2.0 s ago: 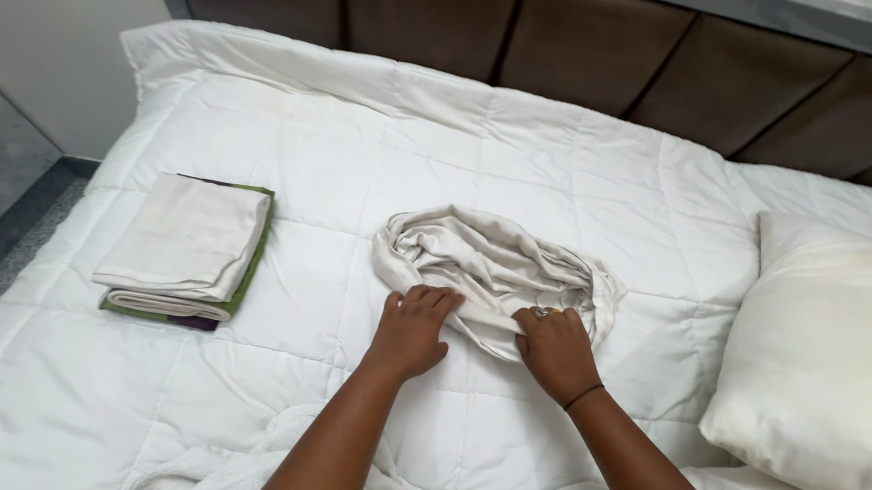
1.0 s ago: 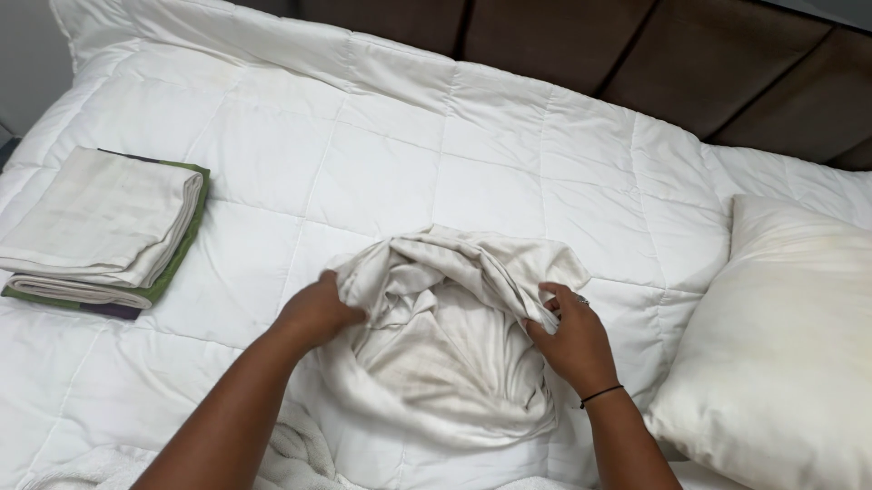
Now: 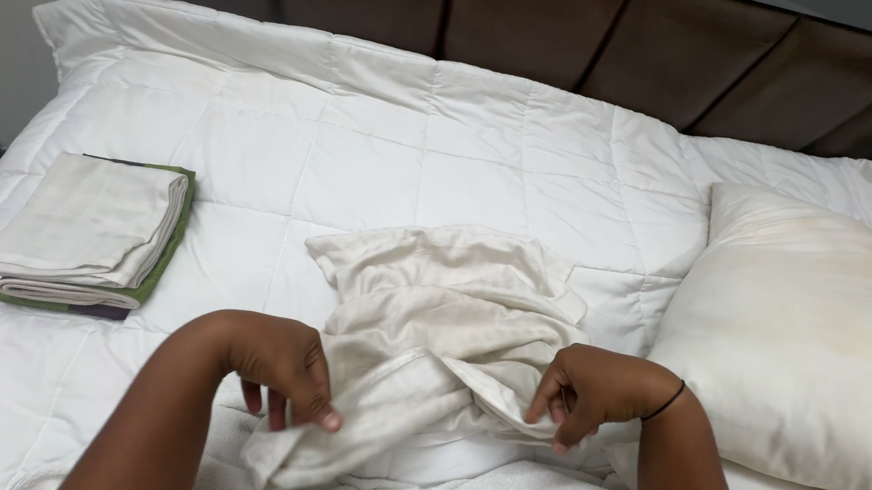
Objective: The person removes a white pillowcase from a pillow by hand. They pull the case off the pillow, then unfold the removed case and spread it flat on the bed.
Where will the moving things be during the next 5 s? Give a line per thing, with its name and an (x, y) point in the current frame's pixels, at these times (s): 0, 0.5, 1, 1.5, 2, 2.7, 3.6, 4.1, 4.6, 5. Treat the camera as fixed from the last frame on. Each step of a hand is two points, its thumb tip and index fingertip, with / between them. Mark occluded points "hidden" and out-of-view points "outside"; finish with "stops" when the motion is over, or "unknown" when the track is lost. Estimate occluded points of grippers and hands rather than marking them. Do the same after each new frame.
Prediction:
white striped pillowcase: (436, 347) (429, 357) (421, 353) (430, 355) (435, 351) (435, 356) (489, 298) (436, 241) (473, 273) (450, 274)
cream pillow: (774, 333) (774, 333) (774, 333) (800, 317) (799, 323) (796, 332) stops
left hand: (331, 428)/(314, 422) (347, 272)/(319, 258) (302, 246)/(287, 219) (319, 264)/(315, 244) (323, 264)/(323, 246) (381, 283)/(416, 266) (320, 286)/(325, 257) outside (175, 145)/(136, 139) (251, 117)/(240, 99)
right hand: (559, 446)/(541, 425) (531, 288)/(558, 278) (563, 288)/(581, 266) (830, 365)/(792, 356) unknown

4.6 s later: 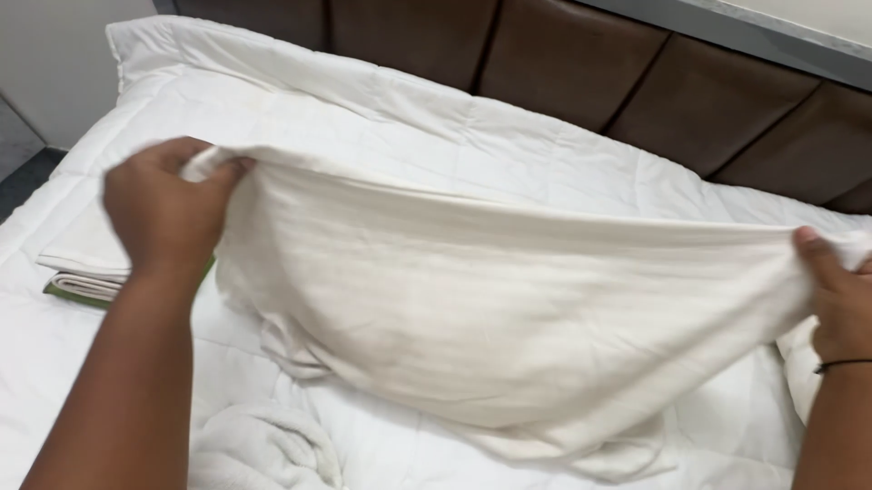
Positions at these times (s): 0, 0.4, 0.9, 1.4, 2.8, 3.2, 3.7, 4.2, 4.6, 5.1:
white striped pillowcase: (497, 306) (472, 304) (459, 305) (455, 298) (456, 315) (455, 316) (457, 319) (458, 328) (458, 338) (457, 336)
left hand: (247, 162)/(214, 154) (310, 140)/(301, 122) (236, 237)/(183, 249) (301, 353)/(300, 348) (258, 364)/(252, 366) (231, 370)/(208, 362) (244, 380)/(237, 377) (196, 393)/(188, 386) (209, 408)/(178, 396) (266, 369)/(238, 360)
right hand: (839, 241)/(840, 250) (736, 225)/(744, 240) (654, 371)/(693, 379) (616, 426)/(630, 440) (655, 473)/(664, 454) (660, 483)/(663, 455) outside/(698, 481) outside outside (676, 434)/(703, 444)

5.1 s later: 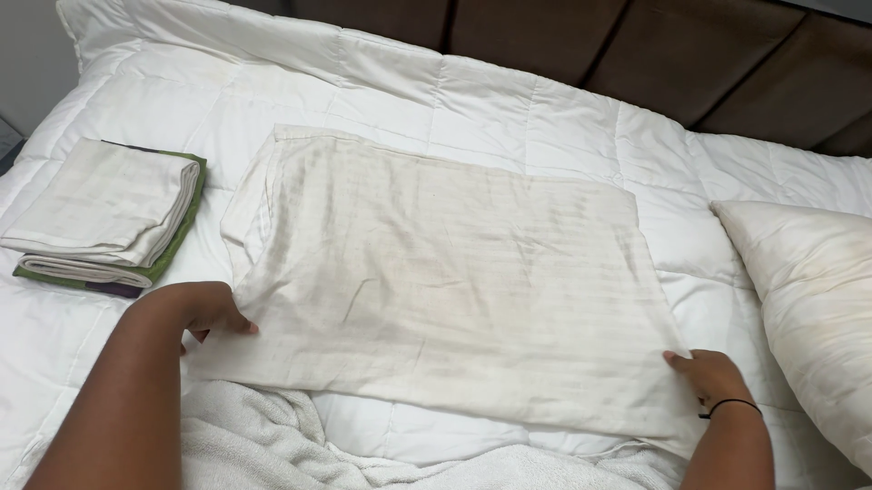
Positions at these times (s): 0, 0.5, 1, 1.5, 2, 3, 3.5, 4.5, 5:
white striped pillowcase: (447, 286) (450, 284) (448, 281) (444, 291) (452, 290) (445, 294) (445, 294) (466, 287) (460, 293)
left hand: (256, 334)/(226, 329) (235, 354)/(226, 330) (180, 378)/(161, 393) (186, 317)/(176, 307) (286, 258)/(265, 277) (273, 220)/(263, 241) (267, 153)/(253, 151) (281, 97)/(273, 103) (282, 91)/(265, 114)
right hand: (665, 355)/(690, 361) (661, 414)/(674, 403) (695, 385)/(747, 414) (668, 361)/(701, 362) (591, 325)/(598, 314) (599, 337)/(608, 328) (606, 301)/(613, 290) (683, 170)/(691, 176) (669, 192)/(675, 224)

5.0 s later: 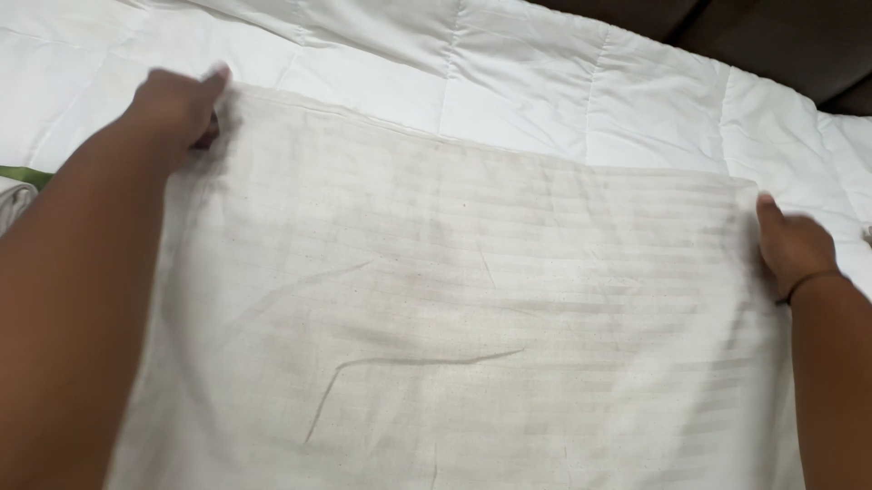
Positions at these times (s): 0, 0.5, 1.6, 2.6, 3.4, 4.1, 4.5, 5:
white striped pillowcase: (470, 327) (471, 325) (482, 310) (475, 341) (483, 337) (482, 355) (488, 362) (476, 350)
left hand: (213, 68)/(195, 102) (209, 79)/(198, 75) (157, 479)/(138, 435) (256, 241)/(212, 237) (222, 175)/(186, 173) outside (166, 485)/outside (243, 275)/(215, 298)
right hand: (761, 206)/(763, 248) (743, 244)/(764, 254) outside (610, 464)/(625, 397) (544, 485)/(555, 421) outside outside outside/(424, 445)

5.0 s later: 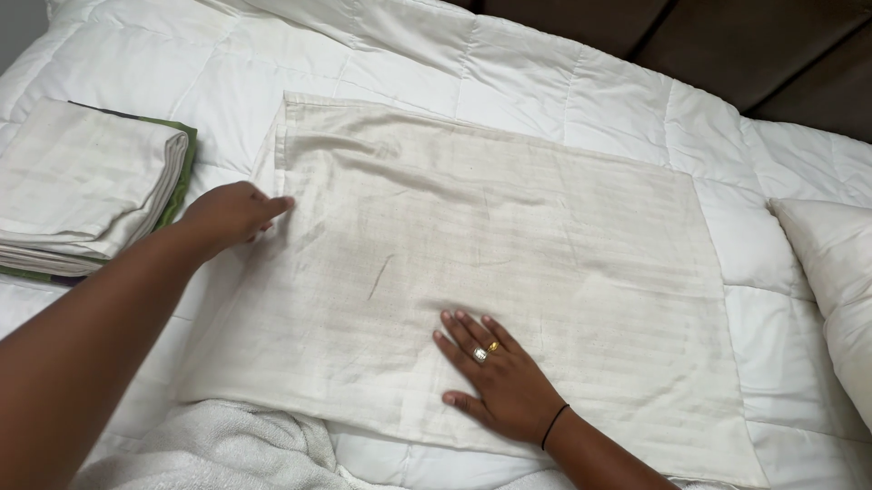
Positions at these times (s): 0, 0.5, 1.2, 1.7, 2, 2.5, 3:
white striped pillowcase: (474, 286) (477, 284) (482, 279) (478, 275) (479, 276) (474, 262) (468, 274)
left hand: (294, 203)/(268, 225) (292, 148)/(270, 152) (249, 344)/(198, 341) (235, 366)/(196, 346) (306, 284)/(313, 220) (344, 267)/(325, 208) (398, 309)/(386, 251)
right hand: (440, 394)/(435, 334) (421, 428)/(400, 373) (441, 440)/(440, 419) (459, 431)/(434, 419) (580, 348)/(599, 353) (654, 396)/(685, 417) (580, 303)/(611, 275)

